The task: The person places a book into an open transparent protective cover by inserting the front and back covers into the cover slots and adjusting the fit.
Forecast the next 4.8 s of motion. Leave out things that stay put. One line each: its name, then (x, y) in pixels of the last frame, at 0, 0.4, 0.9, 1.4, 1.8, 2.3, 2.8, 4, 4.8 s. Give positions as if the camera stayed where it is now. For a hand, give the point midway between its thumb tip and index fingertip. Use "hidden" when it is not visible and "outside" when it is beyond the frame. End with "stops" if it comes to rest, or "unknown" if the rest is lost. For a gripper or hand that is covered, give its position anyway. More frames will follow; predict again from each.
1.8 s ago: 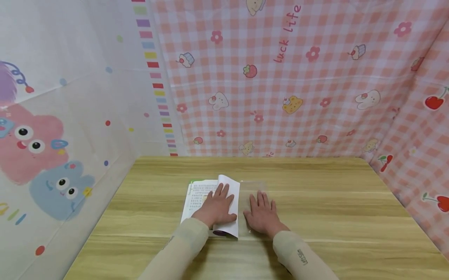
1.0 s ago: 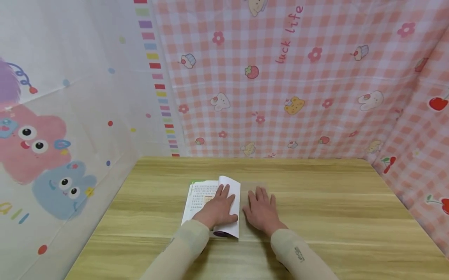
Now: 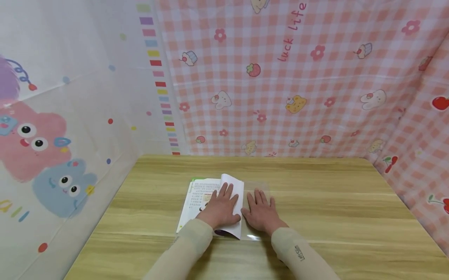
purple children's storybook: (212, 207) (211, 206) (212, 206) (213, 206) (214, 207) (215, 206) (215, 206) (220, 208) (222, 209)

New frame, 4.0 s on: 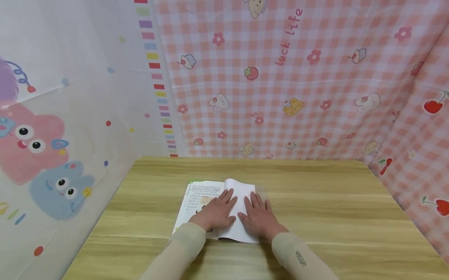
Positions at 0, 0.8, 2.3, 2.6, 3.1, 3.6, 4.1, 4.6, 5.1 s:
purple children's storybook: (218, 210) (220, 210) (230, 210) (230, 210) (232, 209) (234, 208) (233, 209) (227, 212) (227, 211)
transparent plastic book cover: (258, 209) (259, 210) (257, 211) (256, 211) (254, 208) (255, 204) (250, 204) (238, 209) (230, 208)
right hand: (241, 202) (248, 200) (257, 194) (272, 191) (265, 197) (256, 189) (248, 179) (233, 182) (227, 189)

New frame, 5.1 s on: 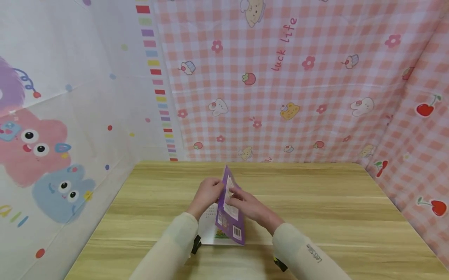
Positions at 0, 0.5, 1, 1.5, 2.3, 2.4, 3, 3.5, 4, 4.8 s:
purple children's storybook: (226, 213) (222, 211) (221, 215) (234, 213) (235, 214) (234, 213) (234, 209) (233, 197) (238, 190) (243, 209)
transparent plastic book cover: (229, 210) (222, 211) (221, 215) (234, 213) (235, 214) (234, 213) (234, 209) (233, 197) (238, 190) (243, 209)
left hand: (223, 185) (207, 189) (202, 202) (216, 201) (216, 206) (216, 206) (236, 198) (233, 182) (221, 182) (223, 200)
right hand: (226, 191) (230, 212) (229, 217) (247, 204) (255, 204) (254, 203) (240, 195) (239, 183) (252, 188) (259, 199)

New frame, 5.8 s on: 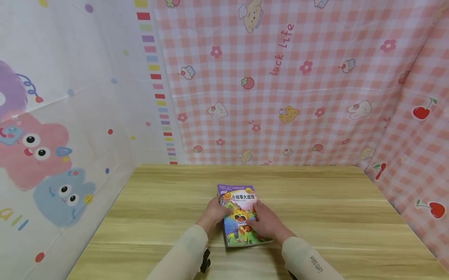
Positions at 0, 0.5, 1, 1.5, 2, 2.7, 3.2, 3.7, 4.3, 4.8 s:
left hand: (230, 203) (228, 198) (230, 202) (234, 213) (232, 216) (230, 221) unknown
right hand: (249, 207) (261, 196) (261, 198) (248, 208) (250, 211) (254, 216) (254, 212) (260, 200) (257, 200) (253, 215)

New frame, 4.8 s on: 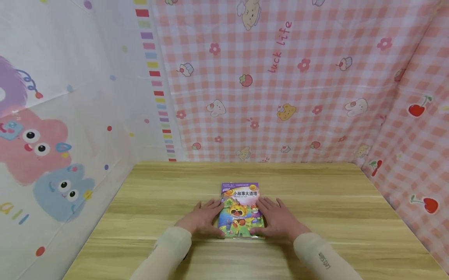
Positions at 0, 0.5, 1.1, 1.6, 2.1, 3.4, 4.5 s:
left hand: (224, 214) (224, 215) (225, 216) (226, 213) (227, 210) (229, 204) (227, 216)

